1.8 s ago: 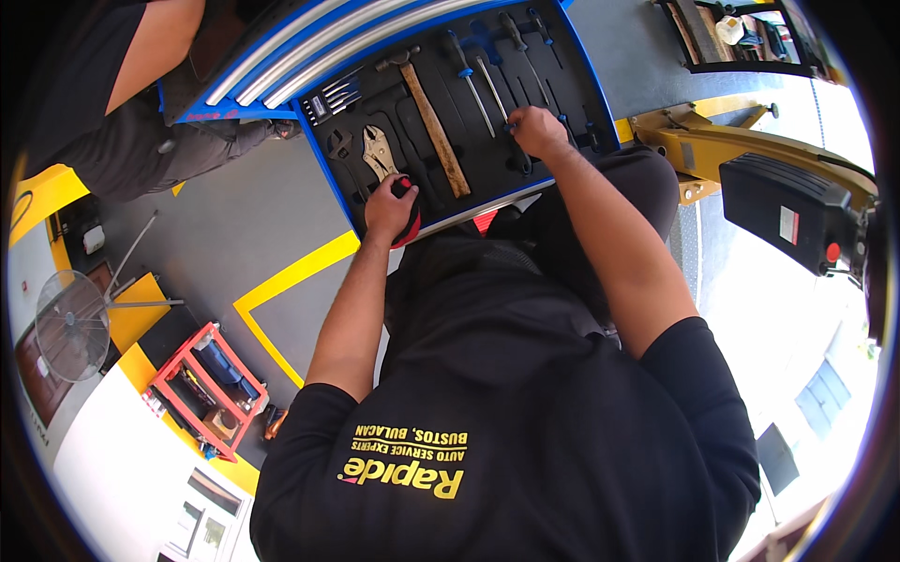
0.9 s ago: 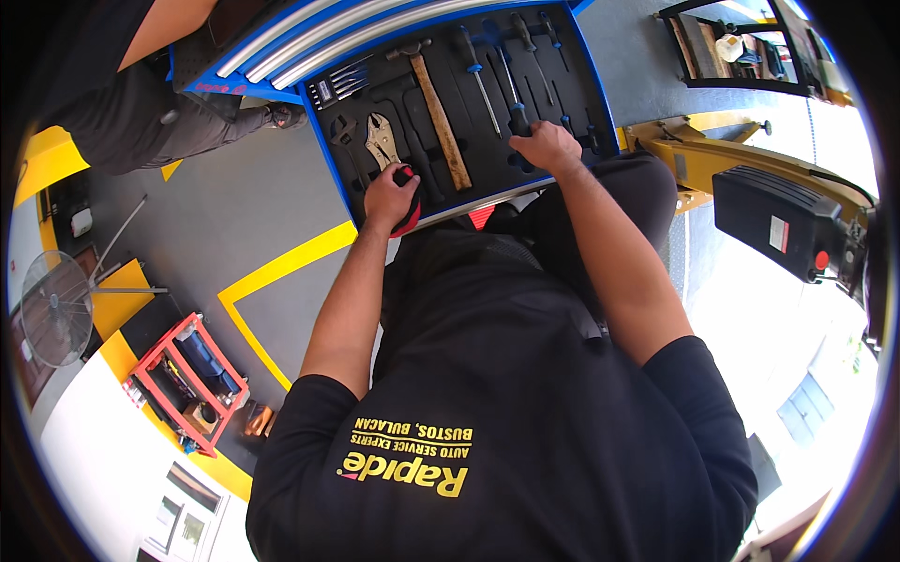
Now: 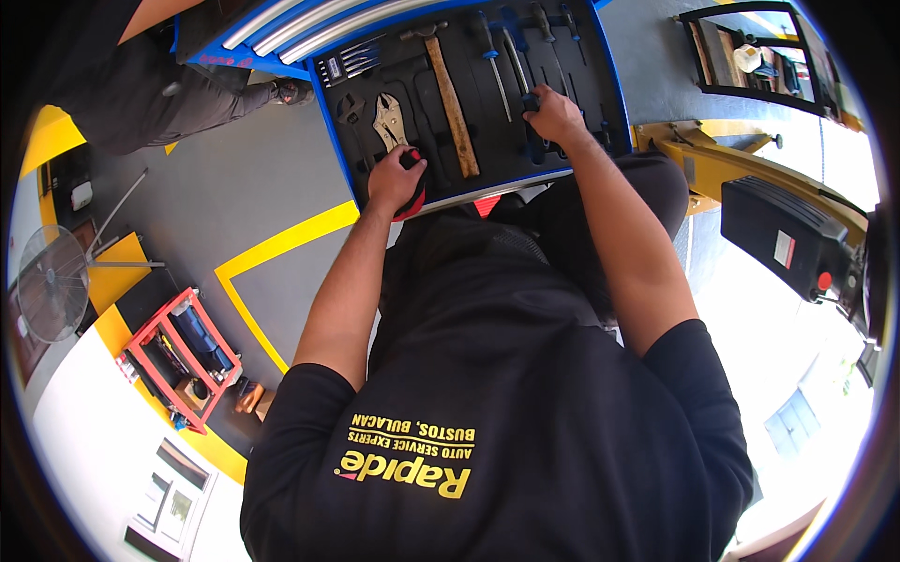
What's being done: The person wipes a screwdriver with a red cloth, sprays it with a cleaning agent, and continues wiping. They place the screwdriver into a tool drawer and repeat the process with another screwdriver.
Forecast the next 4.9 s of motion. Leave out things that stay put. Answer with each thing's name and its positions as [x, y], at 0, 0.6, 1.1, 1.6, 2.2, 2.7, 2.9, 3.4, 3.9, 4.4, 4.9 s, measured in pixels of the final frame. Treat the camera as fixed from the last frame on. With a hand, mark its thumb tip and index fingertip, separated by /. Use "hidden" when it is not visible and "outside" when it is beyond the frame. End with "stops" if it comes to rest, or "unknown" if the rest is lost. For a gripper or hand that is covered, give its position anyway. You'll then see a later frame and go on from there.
red and black cloth: [413, 188] [413, 188] [413, 188] [411, 190] [412, 187] [410, 188] [410, 185] [409, 177] [521, 152] [525, 120] [561, 110]
left hand: [424, 162]/[410, 151] [423, 161]/[410, 149] [423, 162]/[411, 151] [421, 163]/[409, 153] [421, 162]/[408, 153] [421, 162]/[407, 152] [420, 158]/[405, 149] [397, 148]/[406, 146] [511, 116]/[498, 97] outside outside
right hand: [526, 115]/[536, 91] [524, 130]/[530, 109] [526, 127]/[533, 112] [529, 123]/[523, 117] [533, 112]/[519, 84] [528, 111]/[514, 84] [527, 118]/[519, 85] [563, 140]/[565, 120] [530, 128]/[516, 130] [545, 128]/[535, 104] [611, 100]/[577, 88]

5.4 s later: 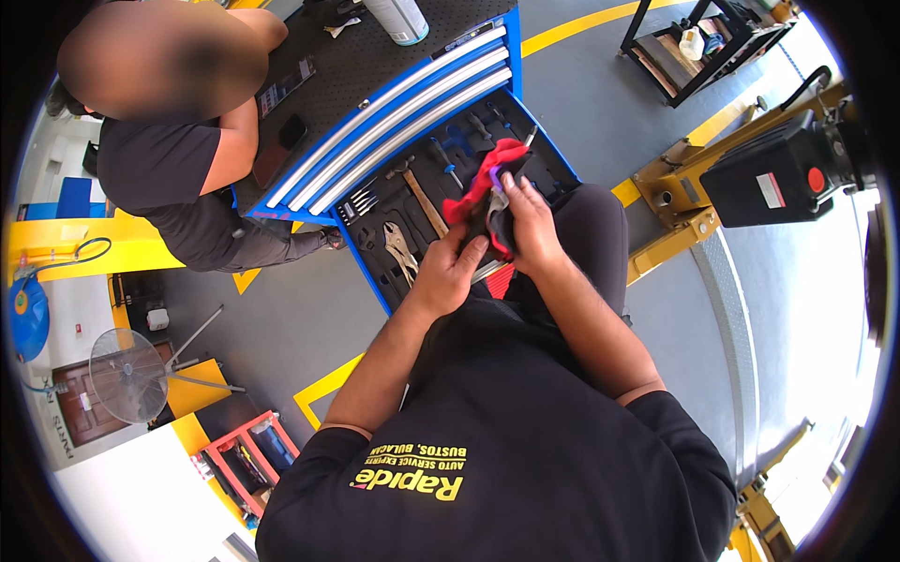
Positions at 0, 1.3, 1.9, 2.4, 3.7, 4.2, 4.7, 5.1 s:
red and black cloth: [489, 185] [541, 175] [519, 209] [547, 227] [547, 260] [549, 256] [536, 249] [546, 265]
large black and blue screwdriver: [491, 191] [504, 224] [497, 238] [507, 260] [507, 287] [513, 283] [512, 276] [523, 292]
left hand: [480, 240]/[480, 244] [488, 270]/[463, 256] [485, 276]/[462, 262] [478, 284]/[478, 272] [490, 311]/[475, 283] [491, 308]/[485, 290] [492, 298]/[478, 275] [478, 282]/[495, 300]
right hand: [508, 171]/[494, 173] [558, 153]/[548, 155] [519, 228]/[512, 199] [539, 265]/[523, 214] [542, 287]/[525, 242] [543, 288]/[516, 257] [530, 271]/[514, 240] [540, 294]/[518, 261]

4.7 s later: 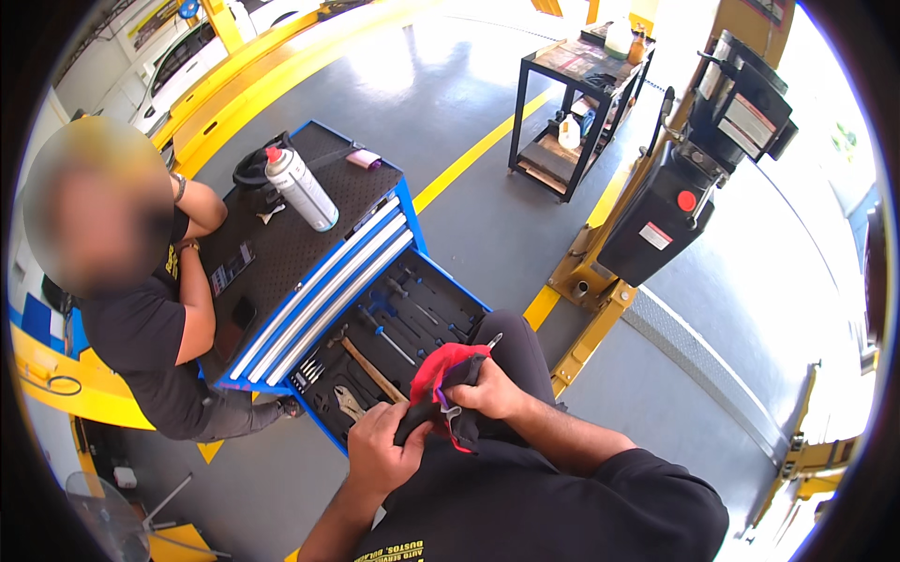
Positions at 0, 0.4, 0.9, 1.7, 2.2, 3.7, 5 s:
red and black cloth: [447, 379] [455, 388] [478, 367] [481, 365] [481, 363] [478, 354] [429, 372]
large black and blue screwdriver: [430, 402] [440, 410] [448, 393] [451, 390] [452, 390] [459, 366] [437, 342]
left hand: [426, 423]/[410, 409] [413, 415]/[432, 425] [451, 407]/[439, 390] unknown
right hand: [447, 396]/[429, 378] [458, 410]/[433, 391] [469, 397]/[460, 371] [469, 393]/[463, 365] [458, 392]/[455, 367] [464, 388]/[459, 345] [448, 361]/[429, 337]

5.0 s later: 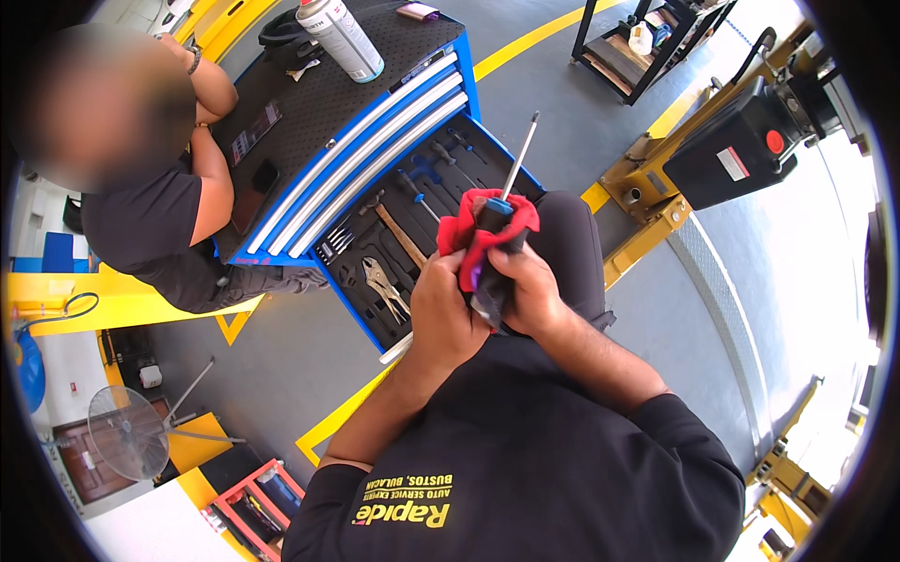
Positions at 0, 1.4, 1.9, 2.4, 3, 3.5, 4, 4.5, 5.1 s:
red and black cloth: [484, 246] [486, 264] [493, 271] [490, 295] [438, 243] [495, 289] [500, 280] [462, 256] [495, 279]
large black and blue screwdriver: [498, 209] [474, 222] [493, 236] [498, 257] [495, 258] [499, 267] [511, 234] [482, 251] [497, 237]
left hand: [492, 277]/[468, 253] [448, 233]/[468, 212] [492, 263]/[497, 244] [467, 256]/[490, 237] [381, 228]/[448, 206] [472, 250]/[498, 245] [480, 269]/[481, 237] [436, 226]/[466, 226] [492, 264]/[495, 247]
right hand: [510, 235]/[487, 202] [499, 242]/[481, 220] [540, 137]/[504, 118] [516, 146]/[497, 152] [544, 153]/[515, 153] [522, 165]/[504, 165] [545, 145]/[528, 145] [526, 152]/[509, 156] [528, 143]/[508, 146]

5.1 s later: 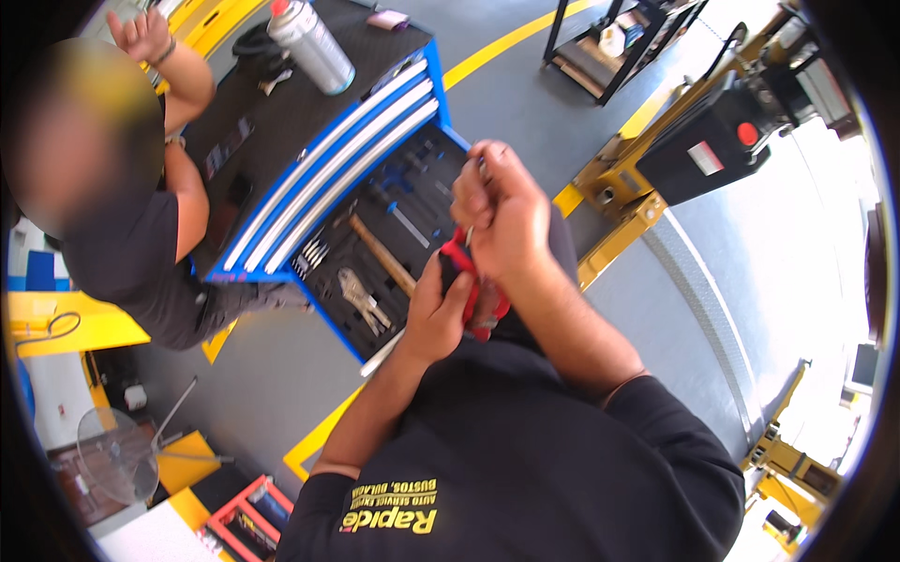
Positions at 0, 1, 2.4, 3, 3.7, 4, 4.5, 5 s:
red and black cloth: [468, 285] [457, 285] [453, 275] [379, 299] [393, 291] [387, 283] [399, 279] [389, 277]
large black and blue screwdriver: [468, 243] [451, 238] [467, 215] [362, 278] [379, 270] [377, 259] [397, 258] [382, 254]
aerosol spray can: [312, 46] [312, 46] [312, 46] [328, 87] [438, 196] [446, 292] [436, 294] [435, 312]
left hand: [464, 270]/[468, 253] [437, 260]/[462, 249] [459, 279]/[449, 235] [362, 311]/[380, 273] [356, 303]/[389, 265] [354, 291]/[386, 253] [377, 287]/[396, 265] [365, 282]/[395, 250]
right hand: [496, 149]/[477, 152] [479, 157]/[460, 168] [476, 170]/[447, 175] [291, 55]/outside [423, 161]/[438, 74] [451, 307]/[410, 271] [441, 307]/[402, 270] [444, 326]/[404, 294]

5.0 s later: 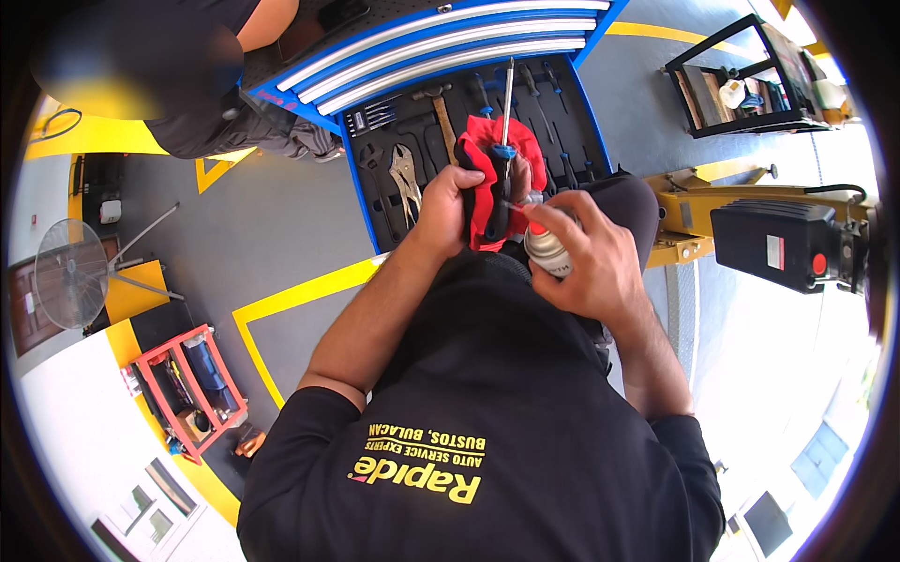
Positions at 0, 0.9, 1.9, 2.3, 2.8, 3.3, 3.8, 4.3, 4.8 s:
red and black cloth: [498, 180] [485, 159] [462, 170] [495, 176] [550, 186] [523, 185] [522, 182] [535, 186] [554, 184]
large black and blue screwdriver: [503, 152] [484, 130] [459, 143] [502, 145] [562, 141] [563, 155] [564, 165] [577, 154] [591, 144]
aerosol spray can: [548, 246] [549, 251] outside outside stops
left hand: [470, 171]/[516, 155] [456, 149]/[500, 134] [422, 155]/[472, 145] [434, 133]/[495, 133] [544, 185]/[548, 139] [511, 145]/[545, 134] [492, 127]/[525, 135] [528, 165]/[537, 158] [548, 187]/[553, 127]
right hand: [541, 263]/[527, 209] [545, 269]/[526, 222] outside [512, 78]/[499, 76] [574, 97]/[566, 93] [596, 87]/[589, 81] [602, 100]/[597, 90] [611, 96]/[611, 88] [633, 83]/[641, 91]

